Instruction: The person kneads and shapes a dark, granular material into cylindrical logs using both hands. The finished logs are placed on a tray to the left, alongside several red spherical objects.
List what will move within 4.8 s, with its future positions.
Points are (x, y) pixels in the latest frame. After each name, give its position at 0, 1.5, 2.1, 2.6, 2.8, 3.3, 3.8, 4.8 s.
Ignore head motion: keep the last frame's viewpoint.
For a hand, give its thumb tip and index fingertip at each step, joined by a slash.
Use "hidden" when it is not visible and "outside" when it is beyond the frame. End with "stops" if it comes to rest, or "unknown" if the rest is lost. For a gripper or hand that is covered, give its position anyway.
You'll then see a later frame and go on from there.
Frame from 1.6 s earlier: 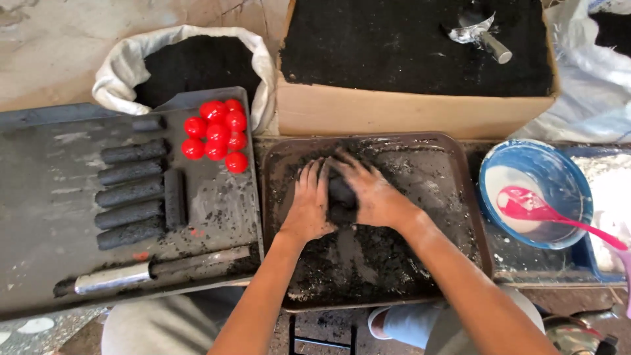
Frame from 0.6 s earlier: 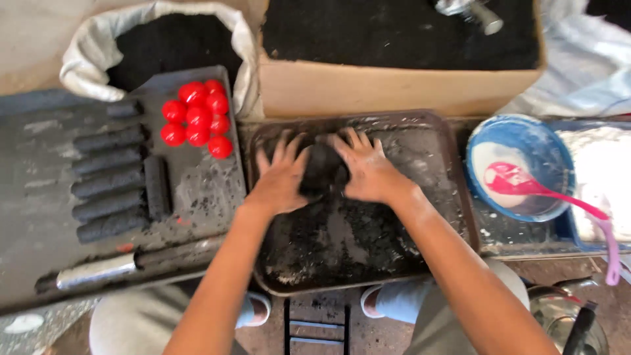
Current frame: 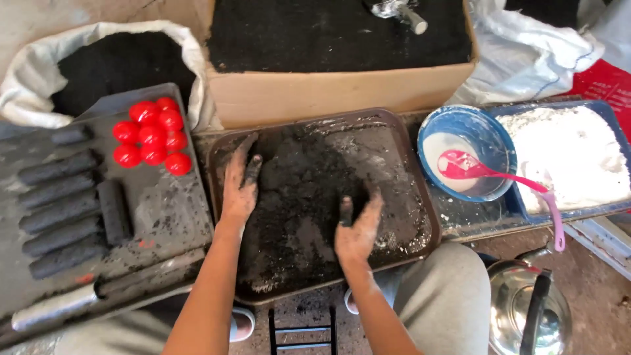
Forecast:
black granular charcoal mixture: (301, 187) (312, 179) (301, 177) (299, 179) (301, 181) (287, 162) (284, 179) (288, 172)
left hand: (255, 156)/(256, 135) (294, 169)/(281, 150) (300, 199)/(295, 158) (297, 191)/(291, 169) (296, 204)/(295, 173) (279, 162)/(273, 129) (286, 173)/(277, 150) (282, 171)/(270, 152)
right hand: (345, 202)/(373, 194) (327, 229)/(345, 156) (315, 190)/(306, 151) (306, 186)/(303, 150) (310, 203)/(301, 165) (281, 144)/(301, 126) (285, 176)/(285, 150) (293, 156)/(291, 152)

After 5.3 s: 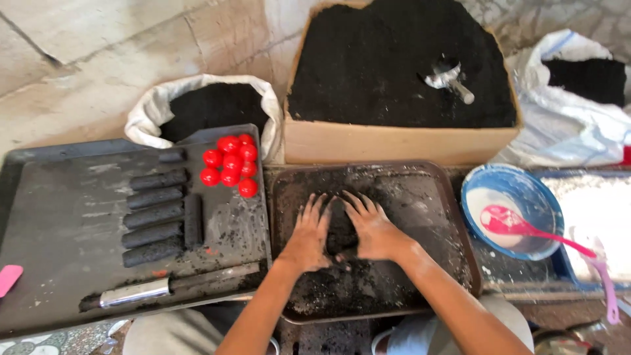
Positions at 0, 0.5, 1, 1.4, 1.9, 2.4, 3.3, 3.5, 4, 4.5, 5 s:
black granular charcoal mixture: (341, 229) (334, 222) (341, 219) (346, 234) (332, 209) (332, 216) (333, 215) (336, 214) (338, 220) (337, 233) (348, 225)
left hand: (340, 266)/(331, 202) (330, 243)/(325, 201) (328, 238)/(330, 213) (317, 261)/(324, 216) (335, 209)/(324, 188) (330, 214)/(322, 197) (327, 230)/(317, 198) (329, 245)/(324, 204) (330, 241)/(324, 207) (329, 235)/(321, 204) (349, 233)/(323, 189)
right hand: (358, 251)/(338, 201) (345, 231)/(340, 199) (341, 227)/(352, 192) (389, 250)/(368, 207) (335, 229)/(337, 180) (344, 226)/(338, 198) (338, 223)/(336, 197) (336, 194)/(328, 175) (332, 188)/(330, 167) (362, 254)/(340, 217) (342, 255)/(365, 192)

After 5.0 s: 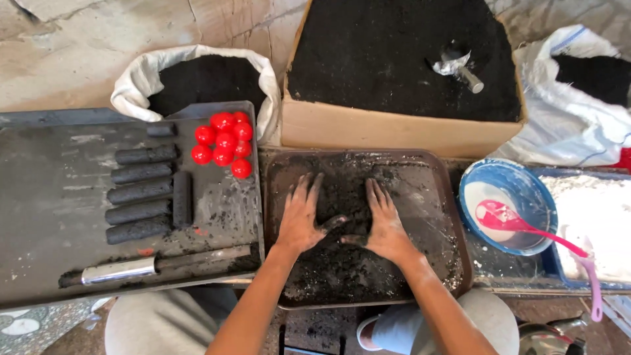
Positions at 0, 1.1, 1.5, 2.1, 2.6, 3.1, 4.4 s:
black granular charcoal mixture: (345, 212) (341, 211) (335, 225) (329, 223) (329, 226) (331, 222) (332, 232)
left hand: (346, 221)/(321, 174) (330, 222)/(326, 189) (305, 277)/(326, 217) (320, 235)/(316, 203) (311, 267)/(325, 214) (305, 269)/(322, 216) (307, 279)/(326, 225)
right hand: (337, 242)/(365, 180) (344, 207)/(354, 185) (339, 256)/(343, 198) (328, 241)/(348, 193) (326, 240)/(348, 196) (329, 240)/(348, 196) (343, 268)/(344, 212)

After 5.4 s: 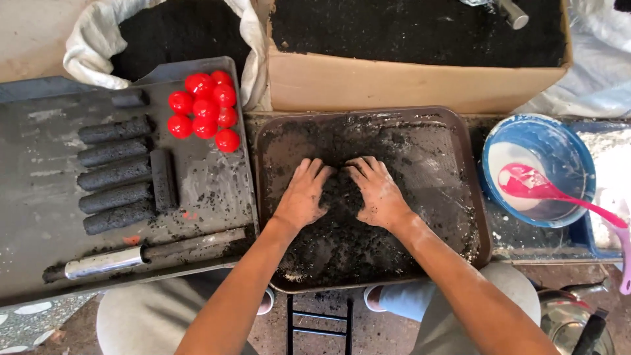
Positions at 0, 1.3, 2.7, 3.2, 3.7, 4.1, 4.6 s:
black granular charcoal mixture: (340, 195) (354, 199) (349, 196) (349, 201) (348, 192) (351, 184) (365, 209)
left hand: (327, 205)/(330, 167) (346, 221)/(354, 166) (325, 213)/(315, 166) (325, 230)/(336, 172) (339, 199)/(334, 167) (336, 206)/(332, 180) (307, 220)/(335, 185)
right hand: (359, 204)/(346, 173) (372, 224)/(355, 169) (357, 227)/(375, 172) (365, 219)/(366, 177) (364, 200)/(366, 162) (366, 194)/(371, 152) (394, 214)/(396, 179)

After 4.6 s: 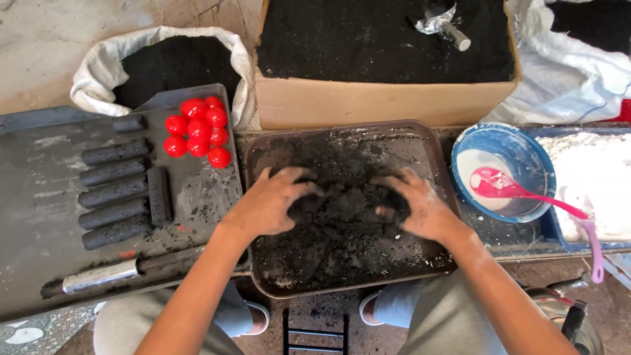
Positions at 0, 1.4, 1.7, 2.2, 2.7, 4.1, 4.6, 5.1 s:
black granular charcoal mixture: (343, 209) (332, 194) (350, 213) (352, 208) (328, 198) (331, 192) (345, 212) (346, 210)
left hand: (292, 222)/(316, 189) (328, 173)/(321, 177) (319, 192)/(312, 180) (327, 196)/(311, 175) (321, 193)/(308, 177) (324, 176)/(319, 186) (310, 229)/(307, 182) (329, 232)/(308, 177)
right hand: (368, 210)/(370, 181) (341, 191)/(338, 165) (410, 236)/(390, 206) (409, 234)/(393, 224) (342, 177)/(343, 178) (345, 173)/(352, 176) (403, 231)/(388, 196) (384, 220)/(380, 203)

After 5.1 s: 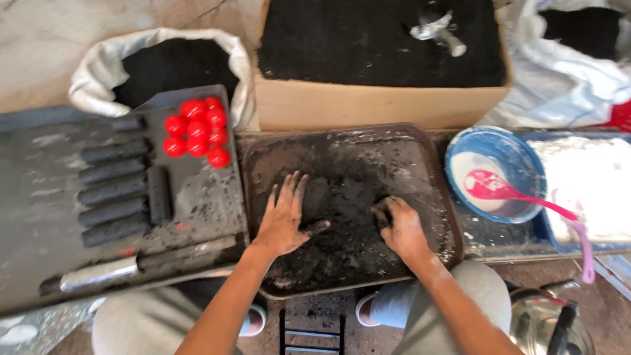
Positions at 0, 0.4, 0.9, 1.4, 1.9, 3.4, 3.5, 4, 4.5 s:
black granular charcoal mixture: (343, 209) (338, 210) (336, 203) (328, 202) (322, 197) (323, 187) (324, 191) (338, 213) (327, 196)
left hand: (326, 230)/(307, 177) (305, 193)/(288, 162) (298, 155)/(274, 142) (315, 159)/(309, 137) (318, 167)/(315, 142) (321, 175)/(313, 165) (319, 180)/(314, 159) (313, 255)/(317, 185) (319, 206)/(318, 177)
right hand: (380, 219)/(377, 203) (396, 198)/(396, 172) (360, 144)/(374, 136) (335, 153)/(338, 131) (322, 152)/(323, 138) (329, 182)/(334, 166) (325, 178)/(329, 170) (346, 264)/(362, 189) (345, 216)/(339, 168)

